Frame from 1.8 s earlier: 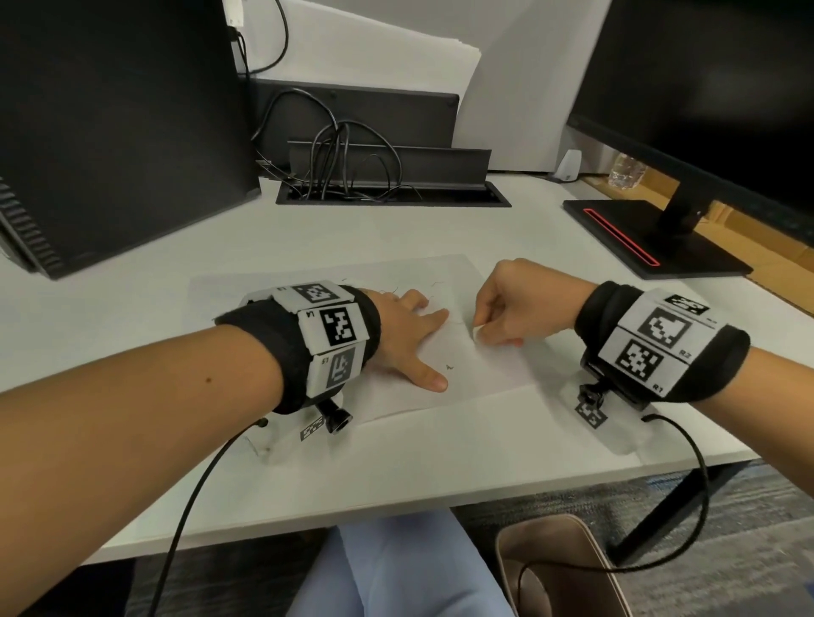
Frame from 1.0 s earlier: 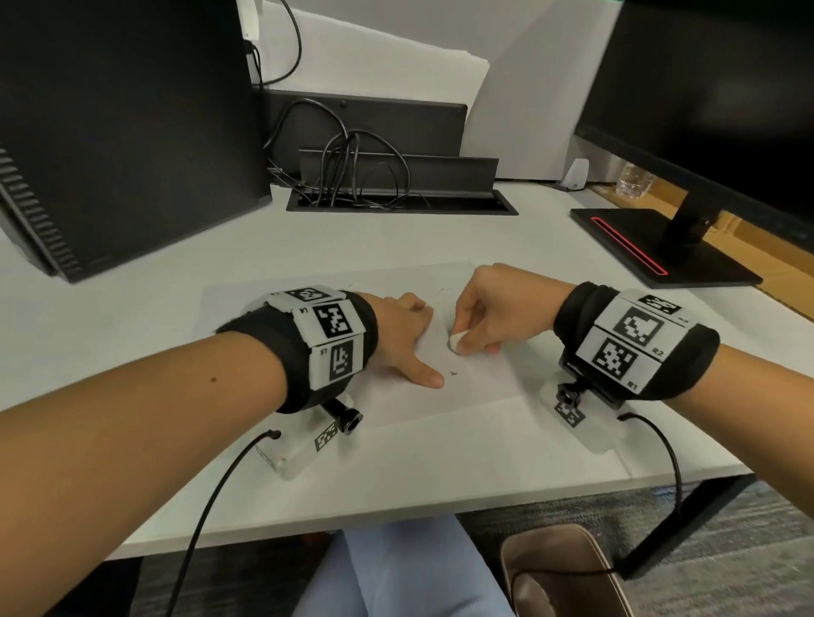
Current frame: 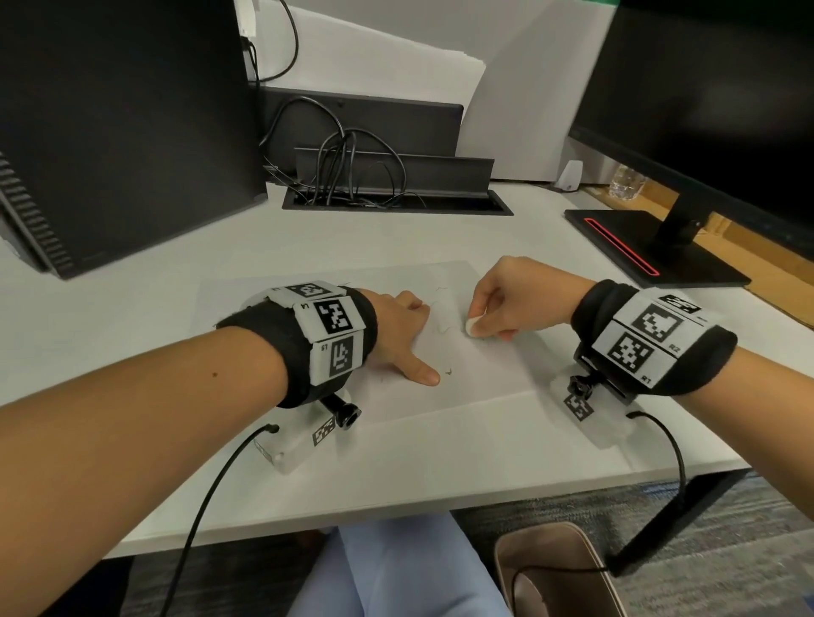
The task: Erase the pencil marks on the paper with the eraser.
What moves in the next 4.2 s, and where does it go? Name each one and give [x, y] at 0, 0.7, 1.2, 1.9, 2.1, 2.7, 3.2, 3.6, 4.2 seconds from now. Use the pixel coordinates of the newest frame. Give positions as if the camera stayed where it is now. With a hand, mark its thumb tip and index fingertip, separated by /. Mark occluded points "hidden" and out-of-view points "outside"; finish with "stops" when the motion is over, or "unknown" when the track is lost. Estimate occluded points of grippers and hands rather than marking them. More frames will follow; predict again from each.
small white eraser: [472, 326] [468, 302] [435, 330] [439, 309] [431, 326] [444, 316] [450, 318] [444, 318] [458, 309]
right hand: [469, 328]/[476, 331] [459, 307]/[463, 307] [430, 335]/[437, 331] [431, 314]/[437, 314] [426, 330]/[433, 328] [437, 321]/[443, 322] [446, 324]/[452, 323] [440, 327]/[446, 327] [451, 315]/[461, 317]

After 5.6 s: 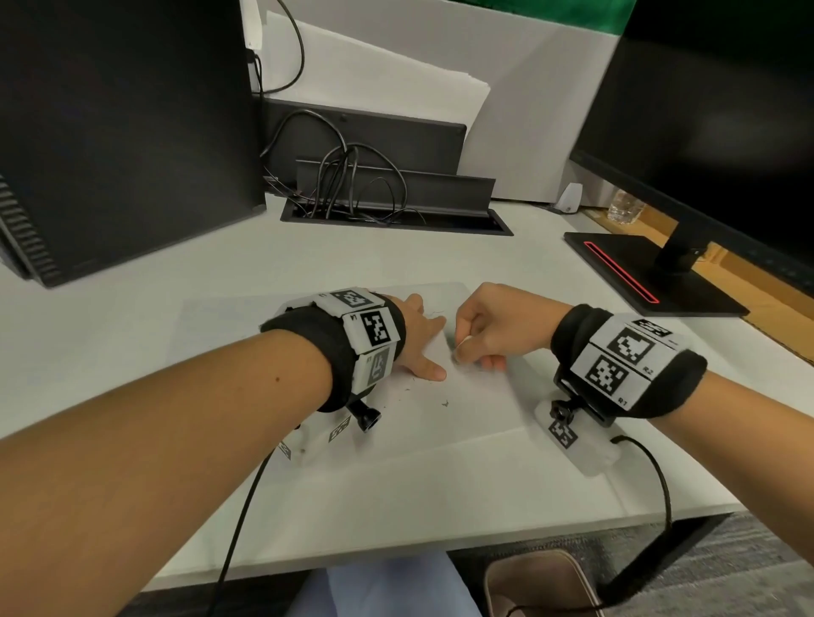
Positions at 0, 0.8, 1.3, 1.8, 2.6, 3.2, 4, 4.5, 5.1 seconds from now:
small white eraser: [460, 349] [465, 330] [460, 326] [476, 325] [431, 336] [412, 339] [411, 333] [407, 342] [402, 334]
left hand: [444, 374]/[441, 313] [439, 378]/[423, 312] [440, 375]/[424, 307] [438, 376]/[427, 310] [417, 367]/[402, 306] [388, 373]/[395, 306] [392, 382]/[395, 308] stops
right hand: [458, 356]/[466, 357] [460, 338]/[469, 334] [454, 334]/[463, 333] [472, 329]/[482, 330] [427, 342]/[434, 339] [409, 344]/[418, 341] [406, 336]/[411, 334] [404, 347]/[406, 346] [394, 342]/[397, 340]

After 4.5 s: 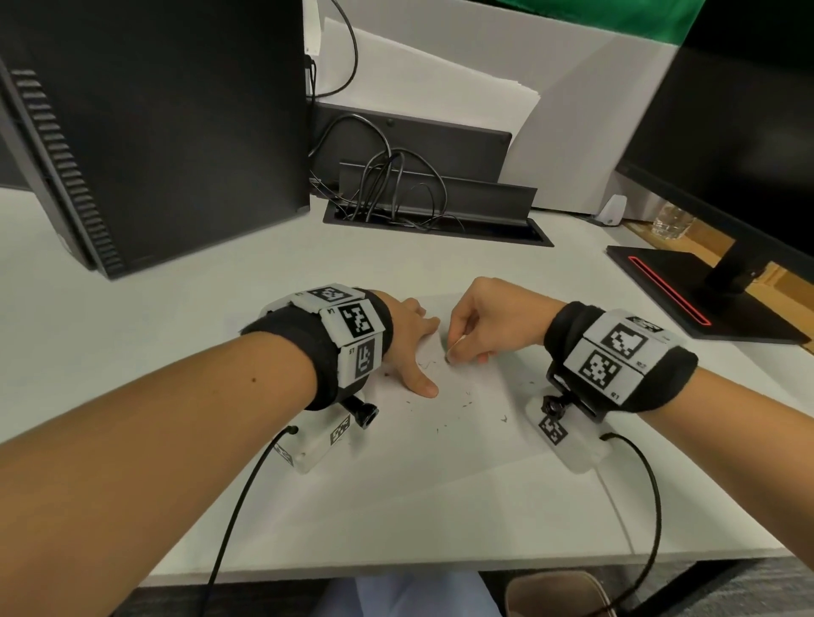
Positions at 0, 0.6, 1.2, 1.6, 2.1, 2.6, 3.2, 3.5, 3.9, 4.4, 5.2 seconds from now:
small white eraser: [452, 352] [447, 344] [450, 343] [464, 340] [435, 347] [434, 341] [438, 343] [444, 343] [416, 352] [420, 366] [409, 360]
left hand: [433, 392]/[439, 315] [433, 394]/[442, 318] [434, 393]/[440, 315] [431, 392]/[439, 315] [413, 390]/[418, 315] [414, 390]/[419, 313] [415, 392]/[420, 313] [409, 392]/[417, 313] [407, 392]/[416, 317] [409, 389]/[415, 311] [372, 367]/[392, 312]
right hand: [448, 357]/[451, 356] [439, 351]/[442, 350] [445, 351]/[451, 350] [456, 344]/[463, 346] [431, 358]/[437, 354] [426, 350]/[430, 348] [430, 355]/[435, 352] [437, 351]/[441, 349] [413, 357]/[416, 352] [416, 374]/[419, 368] [406, 364]/[405, 361]

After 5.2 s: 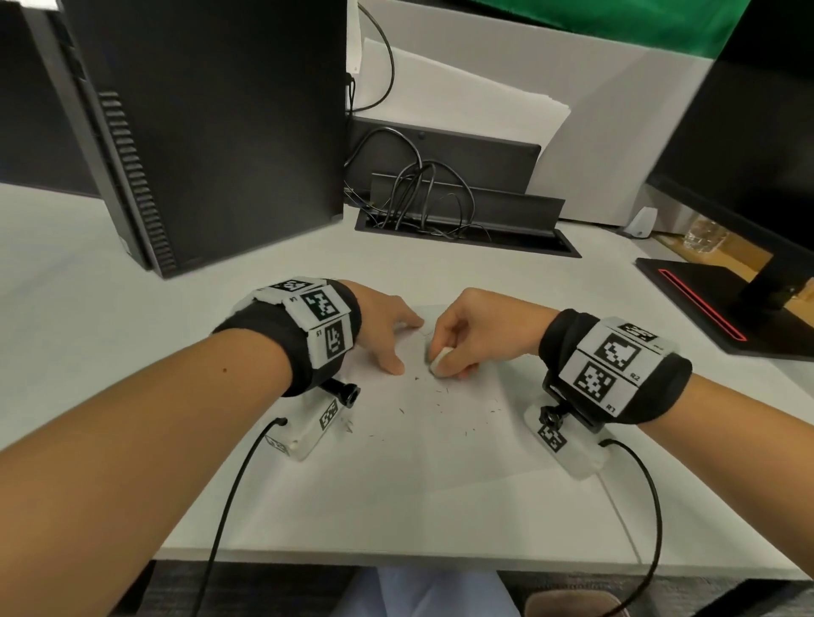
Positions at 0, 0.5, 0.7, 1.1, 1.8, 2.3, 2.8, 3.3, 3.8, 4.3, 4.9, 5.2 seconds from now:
small white eraser: [439, 363] [467, 362] [493, 324] [496, 340] [496, 335] [512, 342] [502, 352] [493, 360] [510, 347] [521, 345] [519, 324] [500, 351]
white sheet of paper: [411, 399] [410, 397] [409, 399] [408, 404] [411, 404] [430, 404] stops
left hand: [403, 368]/[421, 316] [406, 392]/[429, 319] [404, 392]/[430, 322] [453, 385]/[454, 318] [447, 398]/[452, 321] [493, 384]/[490, 321] [494, 389]/[492, 329] [494, 389]/[486, 330] [494, 389]/[486, 320] [492, 388]/[485, 319] [491, 388]/[482, 319] [493, 388]/[476, 322]
right hand: [436, 367]/[434, 364] [464, 368]/[467, 364] [489, 327]/[496, 326] [490, 346]/[497, 345] [492, 338]/[504, 336] [506, 348]/[518, 343] [497, 359]/[502, 356] [491, 360]/[493, 358] [503, 358]/[510, 354] [515, 351]/[524, 347] [516, 324]/[524, 326] [496, 355]/[501, 354]

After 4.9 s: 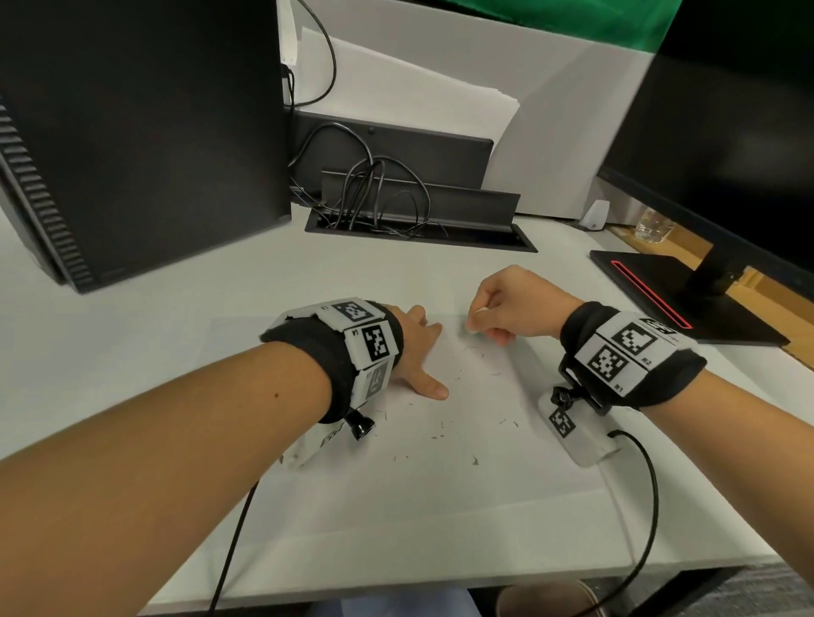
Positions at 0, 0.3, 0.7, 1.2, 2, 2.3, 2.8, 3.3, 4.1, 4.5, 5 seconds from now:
small white eraser: [471, 324] [451, 354] [472, 363] [500, 369] [474, 336] [459, 351] [457, 353] [470, 341] [477, 343] [483, 341] [461, 342]
left hand: [444, 393]/[436, 321] [446, 392]/[430, 324] [446, 394]/[430, 324] [444, 393]/[429, 323] [446, 388]/[444, 323] [451, 388]/[453, 326] [449, 389]/[451, 324] [449, 387]/[449, 320] [447, 388]/[448, 321] [450, 389]/[448, 321] [436, 395]/[425, 326]
right hand: [468, 324]/[476, 327] [448, 359]/[453, 357] [470, 367]/[473, 365] [496, 375]/[501, 373] [469, 342]/[477, 340] [459, 355]/[466, 354] [457, 356]/[463, 358] [465, 347]/[472, 348] [473, 348]/[480, 350] [477, 346]/[484, 350] [460, 344]/[464, 345]

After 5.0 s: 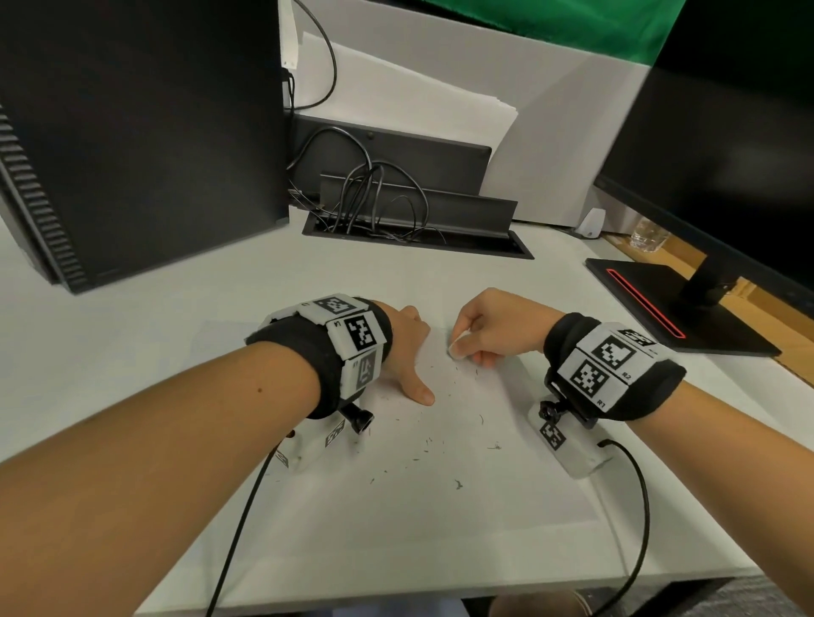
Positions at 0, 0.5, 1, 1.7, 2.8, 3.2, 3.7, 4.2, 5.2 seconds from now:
small white eraser: [457, 349] [466, 350] [476, 367] [434, 361] [421, 358] [424, 341] [417, 352] [415, 355] [406, 351]
white sheet of paper: [375, 429] [375, 429] [374, 430] [369, 433] [362, 450] [366, 455] [365, 455] [366, 454] [360, 451]
left hand: [431, 402]/[421, 331] [431, 402]/[422, 337] [426, 402]/[425, 324] [394, 400]/[406, 327] [406, 393]/[398, 332] [405, 397]/[396, 337] [405, 397]/[398, 334] [402, 397]/[397, 334] [397, 401]/[394, 334]
right hand: [456, 350]/[460, 352] [459, 358]/[464, 359] [473, 377]/[477, 376] [430, 369]/[438, 366] [417, 368]/[426, 367] [420, 352]/[429, 355] [410, 366]/[419, 369] [411, 365]/[420, 369] [400, 357]/[410, 362]

